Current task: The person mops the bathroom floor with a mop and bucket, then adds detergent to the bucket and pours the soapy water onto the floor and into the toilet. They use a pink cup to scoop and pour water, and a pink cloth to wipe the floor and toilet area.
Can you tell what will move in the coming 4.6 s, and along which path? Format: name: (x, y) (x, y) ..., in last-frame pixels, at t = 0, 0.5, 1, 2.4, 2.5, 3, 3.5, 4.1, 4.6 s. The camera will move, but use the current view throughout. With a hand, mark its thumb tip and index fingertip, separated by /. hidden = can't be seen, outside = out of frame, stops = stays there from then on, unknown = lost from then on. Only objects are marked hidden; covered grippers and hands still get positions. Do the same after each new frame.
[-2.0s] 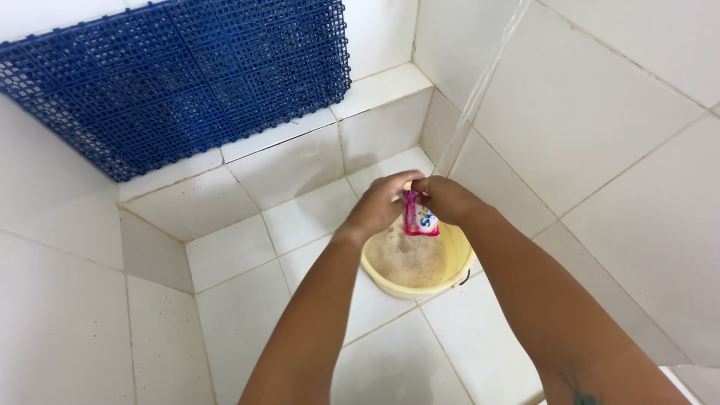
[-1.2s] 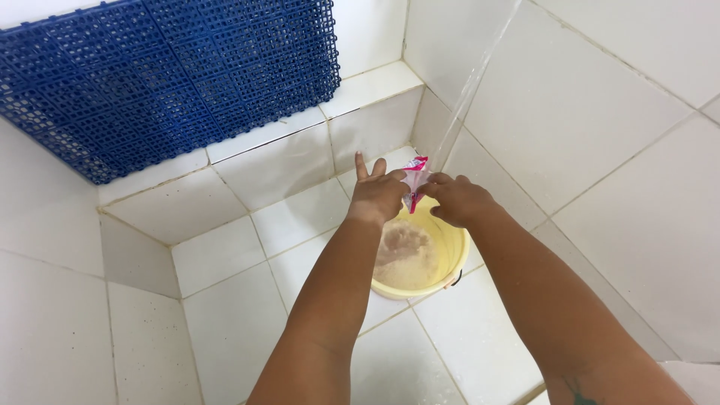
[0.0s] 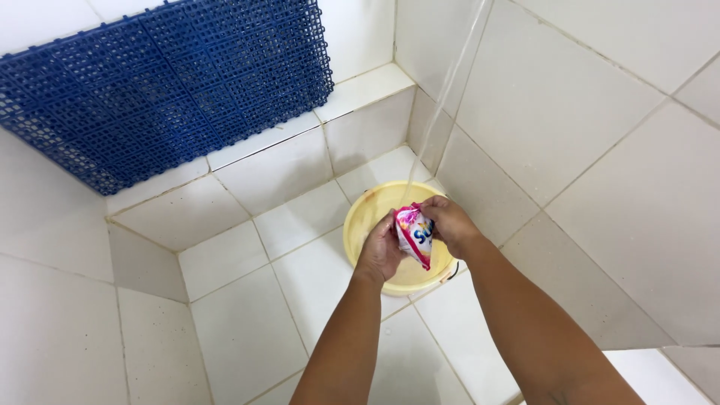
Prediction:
pink detergent sachet: (414, 234) (400, 229) (399, 209) (409, 229) (410, 233) (422, 222) (443, 206) outside hidden
left hand: (391, 210)/(406, 211) (382, 224)/(395, 215) (386, 193)/(389, 186) (396, 206)/(395, 207) (396, 208)/(396, 211) (410, 208)/(416, 218) (436, 174)/(444, 176) (644, 19)/outside unknown
right hand: (420, 208)/(418, 209) (418, 217)/(408, 226) (412, 195)/(411, 193) (420, 206)/(421, 208) (420, 209)/(422, 213) (433, 219)/(422, 225) (449, 187)/(451, 185) outside unknown

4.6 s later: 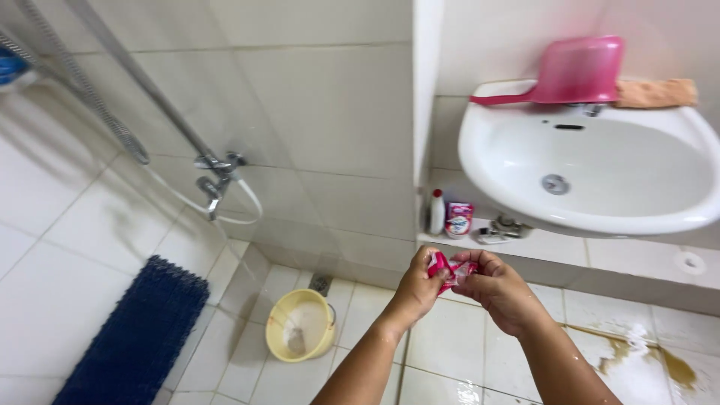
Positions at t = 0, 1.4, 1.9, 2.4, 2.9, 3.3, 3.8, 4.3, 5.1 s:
pink detergent sachet: (451, 271) outside outside (639, 272) (457, 250) (335, 270) (249, 203) (247, 162) (245, 169)
chrome shower faucet lever: (207, 186) (207, 186) (207, 186) (207, 186) (207, 186) (207, 186) (207, 186) (255, 158) (256, 173)
left hand: (451, 271)/(445, 260) outside outside (643, 278)/(633, 285) (453, 246)/(465, 251) (347, 264)/(348, 265) (266, 200)/(251, 208) (254, 162)/(242, 159) (242, 175)/(238, 163)
right hand: (461, 275)/(457, 259) outside outside (634, 266)/(625, 278) (454, 256)/(447, 256) (364, 301)/(353, 297) (401, 289)/(396, 289) (406, 290)/(400, 289) (403, 285)/(398, 284)

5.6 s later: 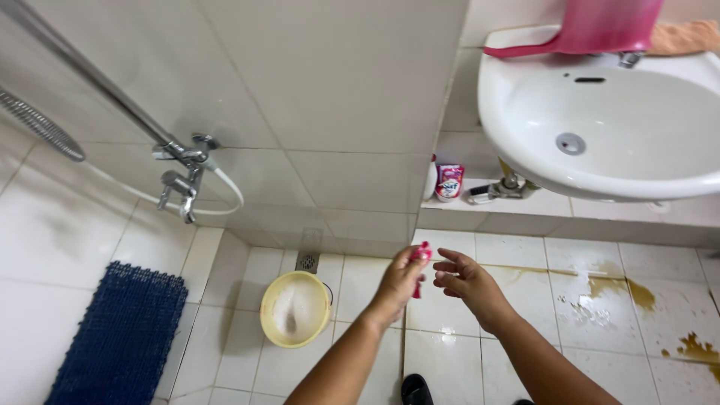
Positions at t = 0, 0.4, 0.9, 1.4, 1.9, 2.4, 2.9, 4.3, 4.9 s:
pink detergent sachet: (420, 262) (548, 300) outside outside outside outside outside outside outside
left hand: (424, 252)/(429, 248) (513, 263)/(523, 261) (589, 269)/(583, 264) outside outside (700, 252)/(701, 257) (661, 282)/(651, 280) outside outside
right hand: (441, 275)/(438, 254) (529, 281)/(523, 284) (687, 303)/(691, 303) outside outside outside outside outside outside

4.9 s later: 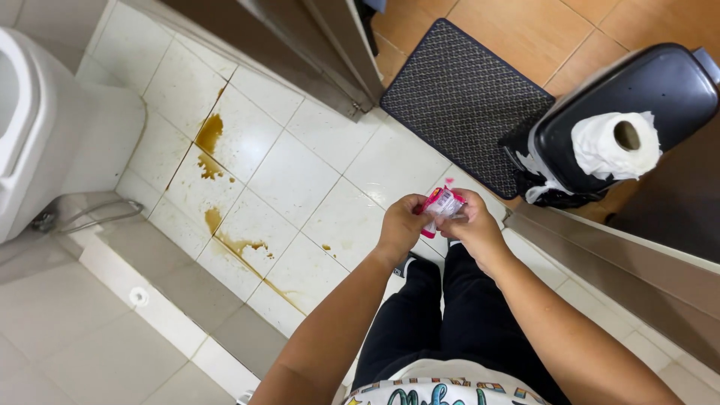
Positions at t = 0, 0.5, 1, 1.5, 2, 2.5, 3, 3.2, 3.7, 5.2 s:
pink detergent sachet: (442, 207) (418, 127) (429, 121) (433, 121) (457, 118) (445, 137) (435, 121) (432, 100) (432, 100) hidden
black plastic trash bag: (529, 174) (529, 174) (529, 174) (522, 190) (507, 200) (484, 173) (470, 169) (452, 152) (447, 117) (464, 166)
left hand: (433, 214)/(434, 205) (424, 176)/(425, 169) (429, 170)/(430, 165) (433, 171)/(435, 166) (450, 159)/(450, 157) (439, 165)/(442, 166) (423, 156)/(429, 153) (419, 140)/(406, 122) (417, 135)/(404, 110) (332, 286)/(322, 273)
right hand: (436, 218)/(450, 193) (484, 201)/(494, 196) (505, 167)/(519, 167) (513, 184)/(529, 183) (439, 184)/(442, 184) (425, 198)/(432, 189) (506, 176)/(507, 172) (493, 164)/(491, 158) (484, 105)/(481, 93) (361, 259)/(352, 250)

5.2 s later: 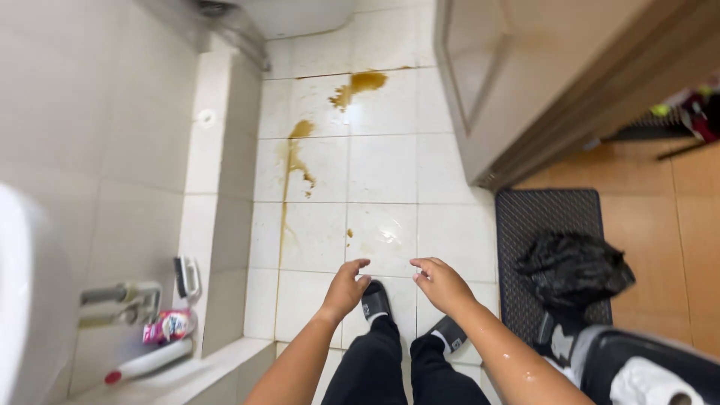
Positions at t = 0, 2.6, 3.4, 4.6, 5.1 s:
brown door with silver knob: (540, 68) (195, 255) outside stops
left hand: (369, 278)/(367, 262) (98, 339)/(86, 318) outside/(65, 384) outside/(64, 404) outside
right hand: (414, 275)/(411, 263) (59, 128)/(35, 78) (84, 384)/(74, 359) outside/(113, 404) outside/(226, 370)

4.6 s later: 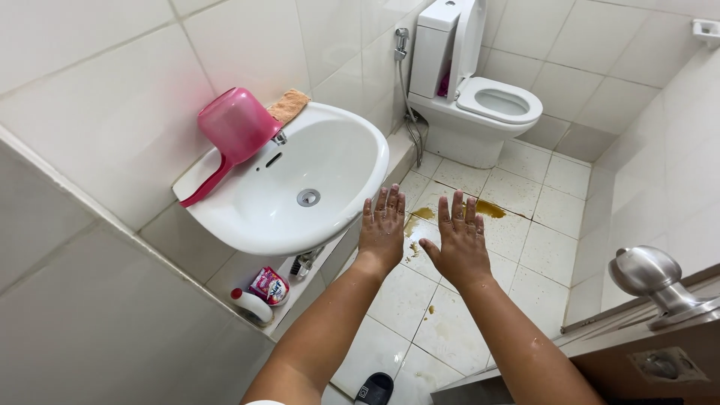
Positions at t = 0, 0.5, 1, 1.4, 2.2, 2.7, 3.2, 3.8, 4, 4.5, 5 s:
brown door with silver knob: (641, 366) (641, 366) (641, 366) (641, 366) (585, 383) (596, 343) (634, 361) outside outside outside outside
left hand: (392, 231)/(398, 194) (432, 264)/(446, 231) (411, 276)/(397, 216) (444, 380)/(463, 335) (423, 253)/(435, 210) (454, 286)/(476, 253) (498, 303)/(525, 275) (543, 293)/(576, 263) (542, 293)/(576, 264) (575, 309)/(603, 282) (591, 322)/(626, 296)
right hand: (421, 241)/(445, 199) (440, 275)/(472, 241) (436, 381)/(467, 340) (443, 370)/(477, 338) (528, 290)/(587, 268) (595, 325)/(602, 304) (618, 334)/(627, 315) (575, 321)/(582, 294) (566, 319)/(577, 292) (605, 329)/(680, 312) (581, 349)/(654, 333)

